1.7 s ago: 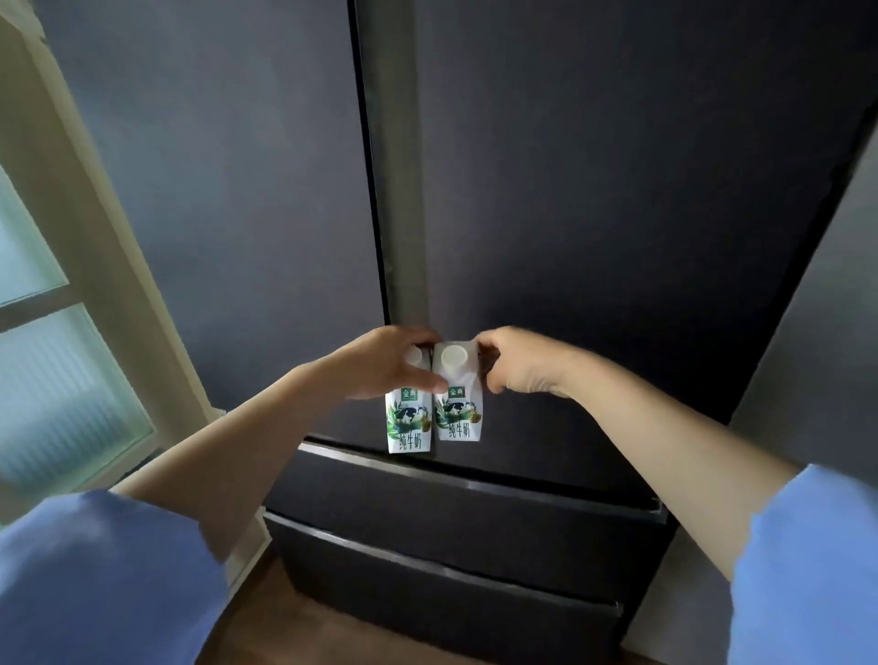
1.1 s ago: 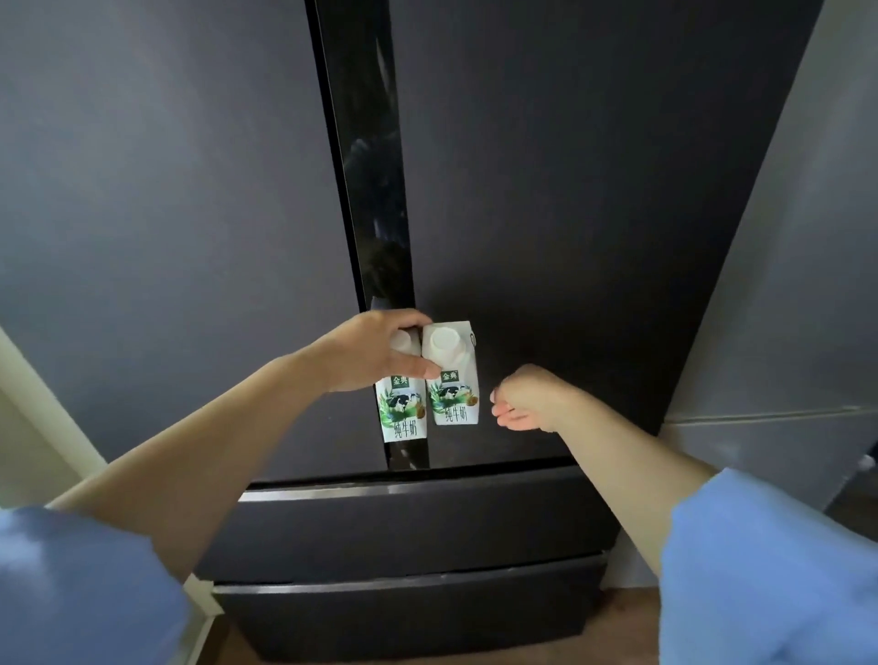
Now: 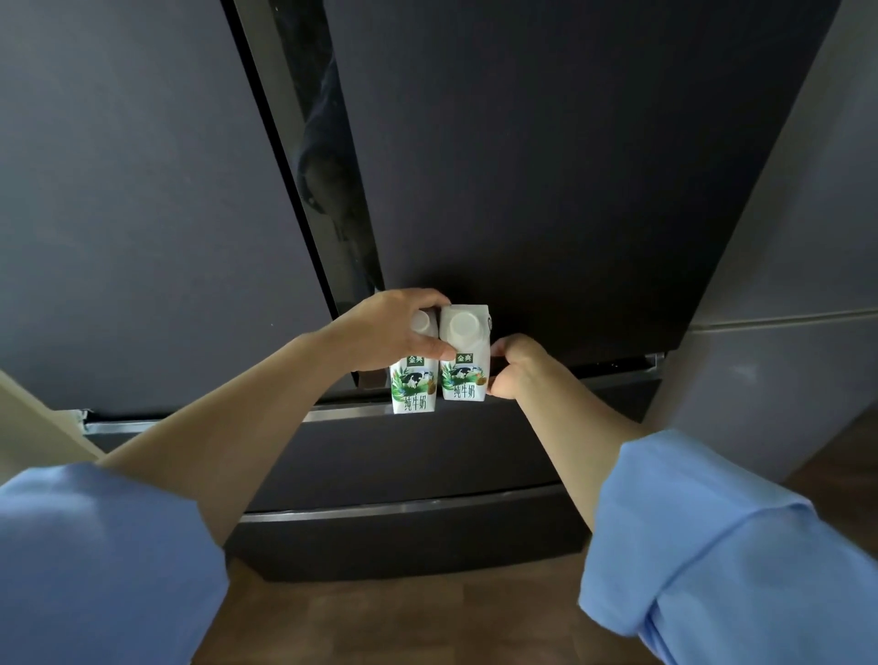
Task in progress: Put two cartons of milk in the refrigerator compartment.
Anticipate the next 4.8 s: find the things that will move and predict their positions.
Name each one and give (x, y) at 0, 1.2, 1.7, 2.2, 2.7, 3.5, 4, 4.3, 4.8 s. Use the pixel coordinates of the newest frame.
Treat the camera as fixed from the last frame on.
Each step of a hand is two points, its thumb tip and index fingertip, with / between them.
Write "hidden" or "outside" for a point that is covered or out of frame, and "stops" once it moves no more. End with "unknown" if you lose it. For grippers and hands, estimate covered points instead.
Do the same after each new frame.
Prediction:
white and green milk carton: (414, 367) (20, 246) outside outside hidden outside outside outside outside
white and green milk carton: (465, 355) (219, 223) (25, 54) outside outside outside outside outside outside
dark refrigerator door: (535, 185) outside hidden hidden hidden hidden hidden hidden hidden
left hand: (456, 358)/(459, 313) (173, 212)/(231, 128) outside outside outside outside outside outside outside
right hand: (488, 361)/(487, 354) outside outside outside outside outside outside outside outside

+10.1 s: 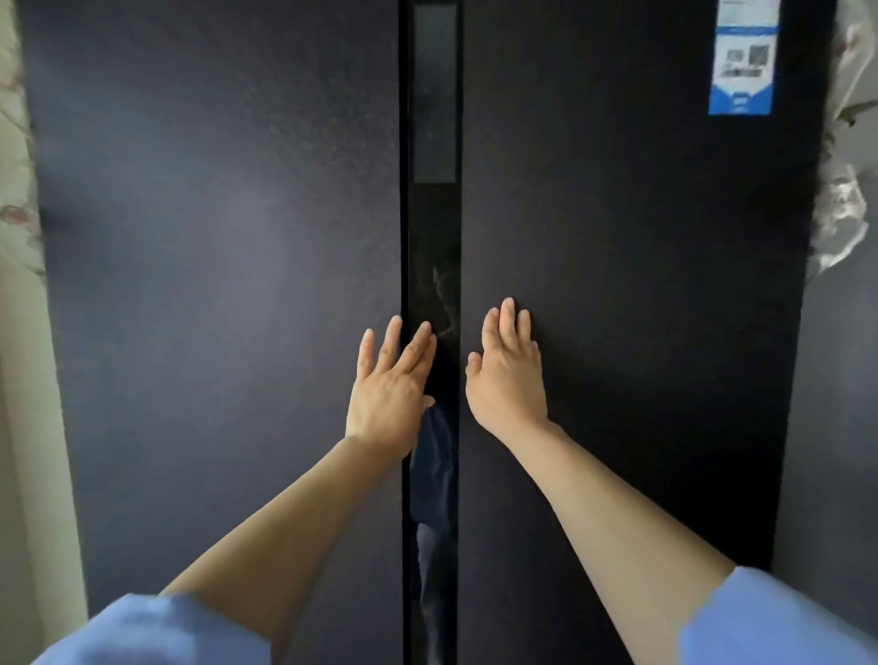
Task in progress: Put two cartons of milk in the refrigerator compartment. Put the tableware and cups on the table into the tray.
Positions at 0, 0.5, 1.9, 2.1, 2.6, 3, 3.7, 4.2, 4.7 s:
left hand: (434, 386)/(431, 323) (421, 369)/(424, 328) unknown
right hand: (478, 349)/(496, 304) (479, 342)/(479, 310) unknown

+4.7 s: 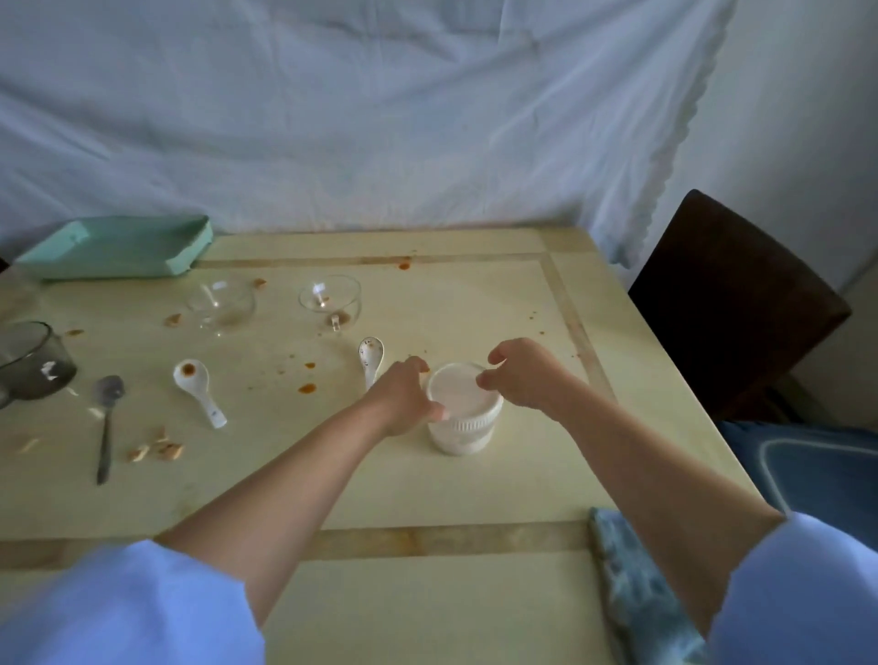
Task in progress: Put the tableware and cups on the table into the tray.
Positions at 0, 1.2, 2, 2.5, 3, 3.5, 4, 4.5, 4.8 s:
white lidded jar: (462, 409) (173, 139) (208, 199) (227, 219) (232, 227) stops
left hand: (451, 409)/(427, 363) (143, 141)/(141, 122) (187, 198)/(189, 185) (211, 220)/(212, 209) (215, 225)/(219, 213) (180, 201)/(184, 192) (94, 188)/(94, 173) (70, 386)/(74, 379) (185, 417)/(168, 422)
right hand: (482, 373)/(494, 361) (189, 101)/(197, 99) (217, 181)/(221, 180) (233, 206)/(238, 209) (236, 213)/(243, 217) (205, 174)/(201, 169) (139, 157)/(136, 154) (213, 324)/(222, 327) (336, 369)/(340, 363)

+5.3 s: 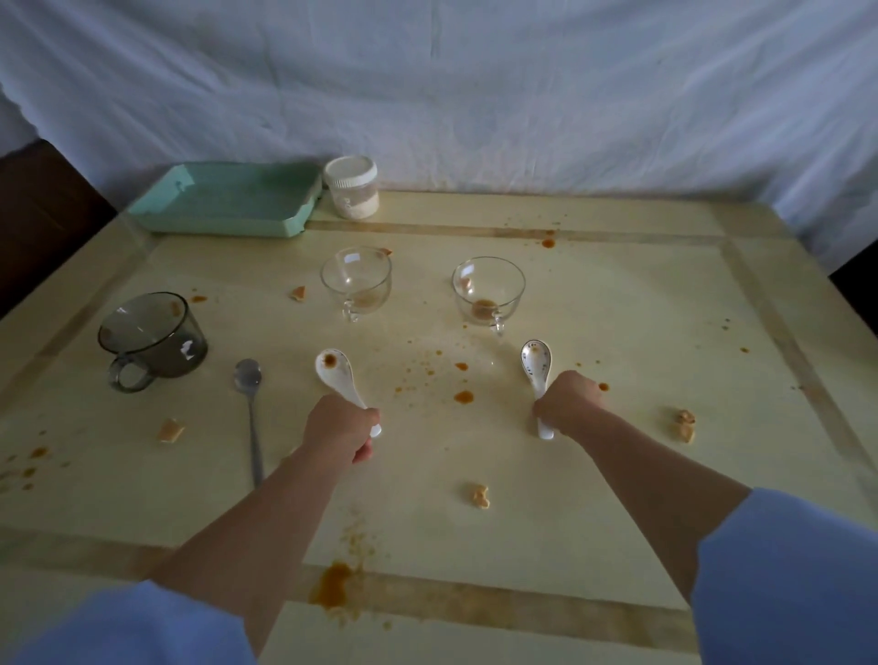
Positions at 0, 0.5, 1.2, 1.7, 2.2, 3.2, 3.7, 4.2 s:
white ceramic spoon with brown stain: (346, 388) (356, 386) (357, 283) (368, 280) (379, 284) (368, 288) stops
white patterned ceramic spoon: (539, 383) (543, 361) (492, 303) (494, 305) (492, 303) (487, 298) stops
long metal spoon: (252, 418) (252, 418) (252, 418) (252, 418) (245, 417) (232, 416) (190, 375) (125, 330)
left hand: (375, 416)/(364, 424) (385, 414)/(377, 416) (385, 312)/(379, 319) (390, 295)/(382, 300) (391, 276)/(386, 285) (267, 411)/(245, 421) (213, 373)/(216, 383) (144, 342)/(139, 345)
right hand: (546, 431)/(548, 410) (547, 390)/(549, 383) (500, 297)/(502, 286) (508, 260)/(518, 263) (450, 254)/(451, 263) (309, 287)/(317, 292) (367, 304)/(365, 307) (364, 280)/(375, 287)

